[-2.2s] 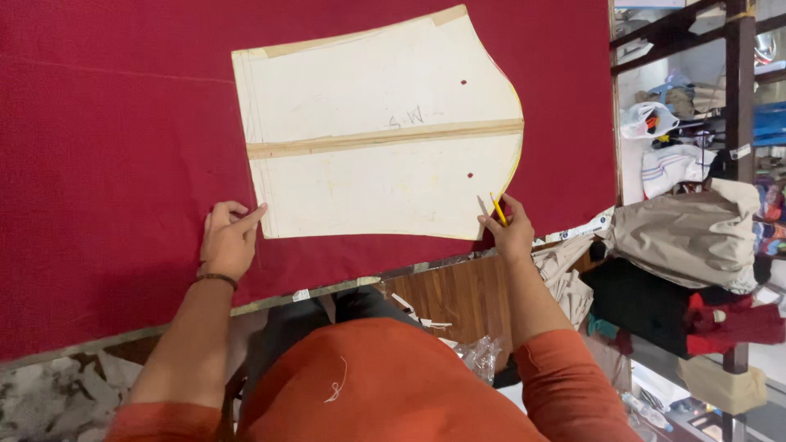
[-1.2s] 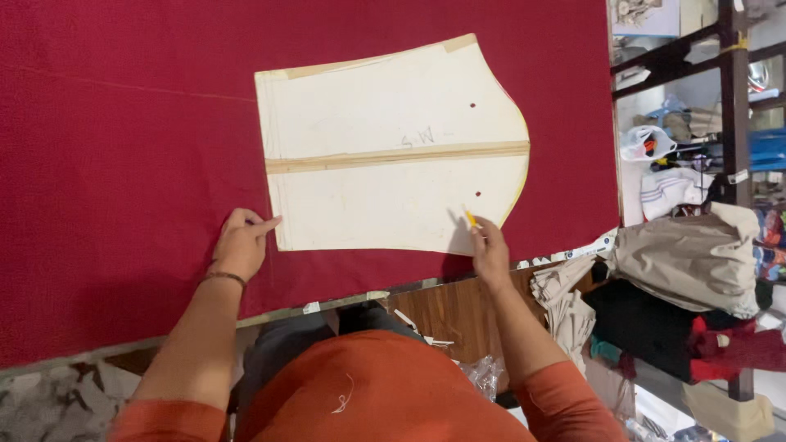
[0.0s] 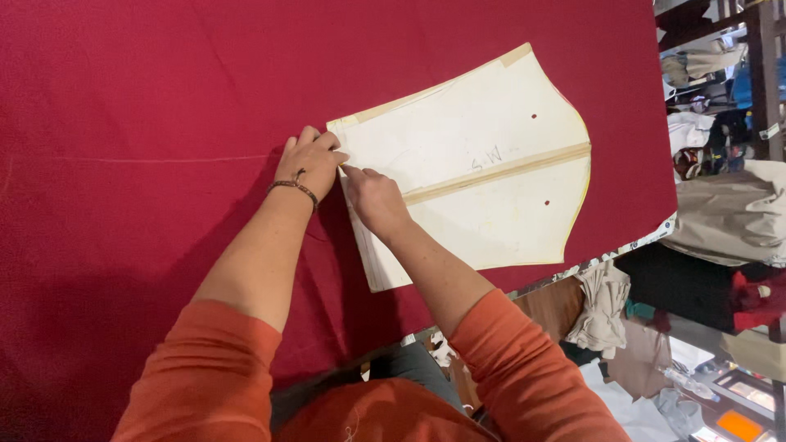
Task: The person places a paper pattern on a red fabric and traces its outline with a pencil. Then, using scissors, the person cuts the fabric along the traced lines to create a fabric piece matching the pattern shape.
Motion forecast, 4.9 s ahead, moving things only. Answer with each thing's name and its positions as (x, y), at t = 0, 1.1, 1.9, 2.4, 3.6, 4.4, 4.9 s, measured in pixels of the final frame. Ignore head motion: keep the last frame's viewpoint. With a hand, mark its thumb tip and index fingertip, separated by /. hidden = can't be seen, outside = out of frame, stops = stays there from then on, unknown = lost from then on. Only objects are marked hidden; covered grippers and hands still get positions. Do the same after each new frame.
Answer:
cream paper sleeve pattern: (464, 179) (463, 180) (439, 177) (462, 182) (471, 179) (470, 187) (466, 185)
yellow pencil: (345, 169) (386, 293) (569, 263) (487, 157) (358, 112) (542, 42) (543, 53)
left hand: (334, 167)/(344, 168) (382, 270)/(383, 217) (362, 285)/(376, 221) (383, 208)/(371, 189) (395, 216)/(373, 155) (392, 219)/(370, 153) (398, 214)/(369, 148)
right hand: (352, 187)/(345, 171) (406, 297)/(395, 293) (591, 268)/(576, 260) (514, 160)/(499, 157) (372, 117)/(364, 115) (558, 41)/(545, 41) (566, 70)/(550, 54)

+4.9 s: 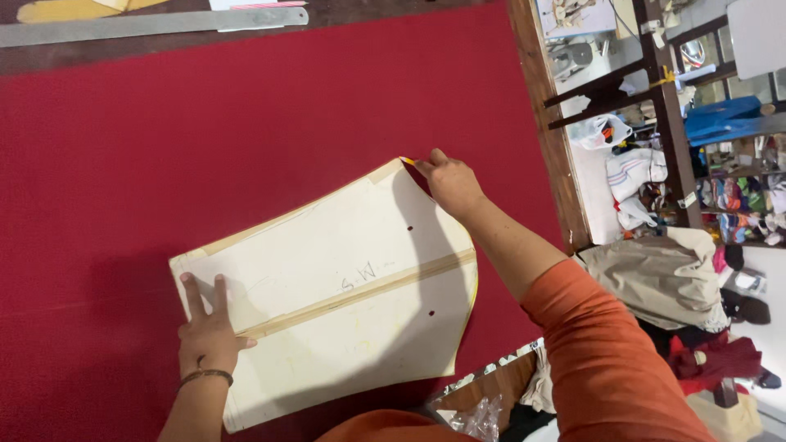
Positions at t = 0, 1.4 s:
yellow pencil: (411, 162) (458, 383)
right hand: (435, 179)/(419, 162) (455, 398)/(455, 395)

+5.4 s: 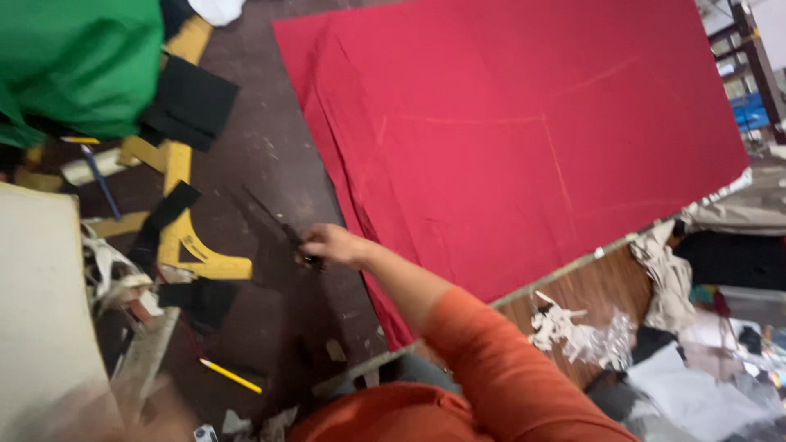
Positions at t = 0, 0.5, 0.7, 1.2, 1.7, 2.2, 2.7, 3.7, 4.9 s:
black-handled scissors: (287, 232) (542, 348) (592, 350) (621, 303) (607, 278) (602, 270) (598, 250) (604, 214) (635, 230)
left hand: (199, 344)/(176, 320) (399, 332)/(404, 296) (417, 339)/(425, 308) (544, 290)/(546, 287) (571, 267)/(579, 251) (568, 270)/(577, 251) (569, 275)/(579, 253) (572, 271)/(575, 257) (581, 269)/(579, 258)
right hand: (304, 250)/(308, 247) (535, 364)/(538, 380) (585, 363)/(586, 383) (618, 314)/(615, 327) (610, 293)/(608, 303) (605, 288)/(605, 297) (601, 269)/(608, 277) (604, 226)/(599, 240) (655, 246)/(649, 239)

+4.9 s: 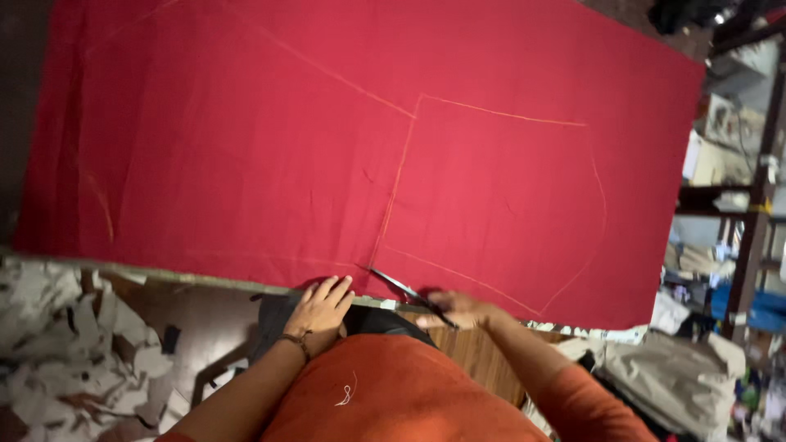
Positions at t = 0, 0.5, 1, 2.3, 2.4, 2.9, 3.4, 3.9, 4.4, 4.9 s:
black-handled scissors: (413, 295) (406, 281) (390, 275) (311, 267) (314, 266) (279, 264) (239, 260) (194, 261) (159, 264) (131, 294)
left hand: (343, 307)/(354, 295) (352, 320)/(361, 300) (357, 315)/(363, 296) (327, 305)/(309, 279) (324, 304)/(309, 279) (286, 296)/(260, 273) (279, 303)/(259, 277) (269, 305)/(255, 282) (250, 313)/(253, 296) (71, 275)/(94, 244)
right hand: (412, 322)/(428, 316) (418, 308)/(433, 292) (403, 298)/(418, 285) (327, 295)/(347, 281) (328, 293)/(347, 279) (294, 290)/(317, 275) (261, 286)/(281, 270) (208, 285)/(234, 274) (170, 292)/(199, 274) (110, 325)/(138, 324)

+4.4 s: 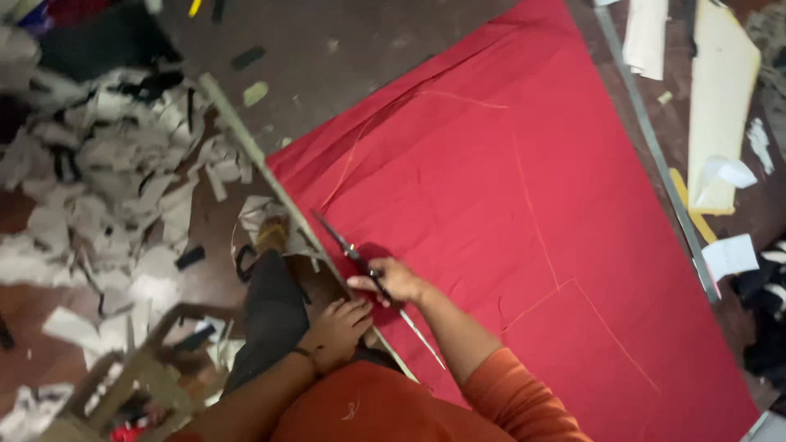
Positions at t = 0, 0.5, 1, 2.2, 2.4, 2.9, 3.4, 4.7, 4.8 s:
black-handled scissors: (356, 258) (322, 262) (292, 244) (332, 208) (334, 207) (336, 179) (340, 141) (381, 82) (384, 82)
red fabric sheet: (516, 246) (516, 246) (516, 246) (516, 246) (516, 246) (516, 246) (540, 258) (529, 251) (530, 252)
left hand: (358, 334)/(369, 322) (286, 209)/(318, 203) (277, 206)/(309, 202) (307, 185)/(337, 161) (300, 180)/(338, 149) (296, 168)/(335, 141) (291, 139)/(327, 137) (284, 98)/(310, 108) (284, 95)/(308, 106)
right hand: (348, 284)/(372, 286) (303, 278)/(301, 284) (262, 245)/(265, 276) (302, 211)/(307, 242) (308, 214)/(313, 241) (313, 173)/(314, 203) (314, 130)/(307, 159) (371, 67)/(341, 80) (372, 64)/(347, 80)

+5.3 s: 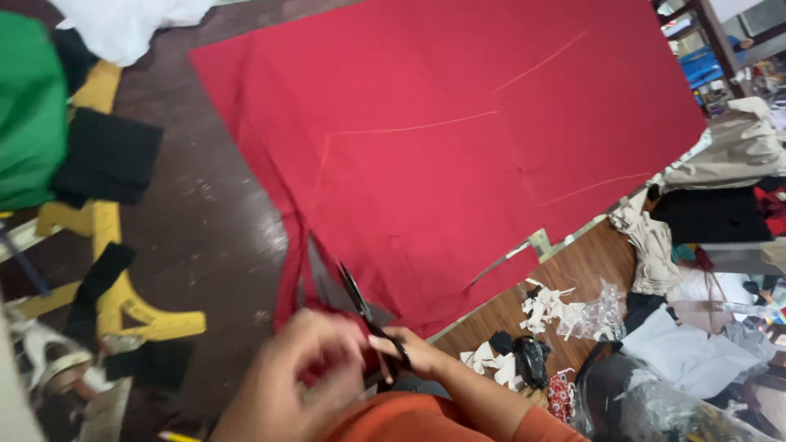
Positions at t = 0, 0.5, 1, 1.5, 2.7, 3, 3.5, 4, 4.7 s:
black-handled scissors: (367, 317) (546, 218) (552, 187) (546, 175) (537, 128) (530, 106) (524, 107) (503, 113) (477, 118)
red fabric sheet: (461, 141) (441, 147) stops
left hand: (345, 344)/(341, 323) (639, 174)/(618, 148) (523, 199)/(510, 164) (519, 201)/(510, 163) (517, 153)/(507, 130) (516, 152)/(507, 130) (515, 150)/(508, 125) (514, 151)/(506, 129) (489, 147)/(482, 135)
right hand: (368, 336)/(384, 363) (540, 231)/(544, 245) (552, 199)/(556, 215) (544, 186)/(550, 200) (553, 137)/(548, 143) (554, 116)/(553, 109) (544, 117)/(547, 106) (527, 124)/(530, 112) (500, 129)/(504, 117)

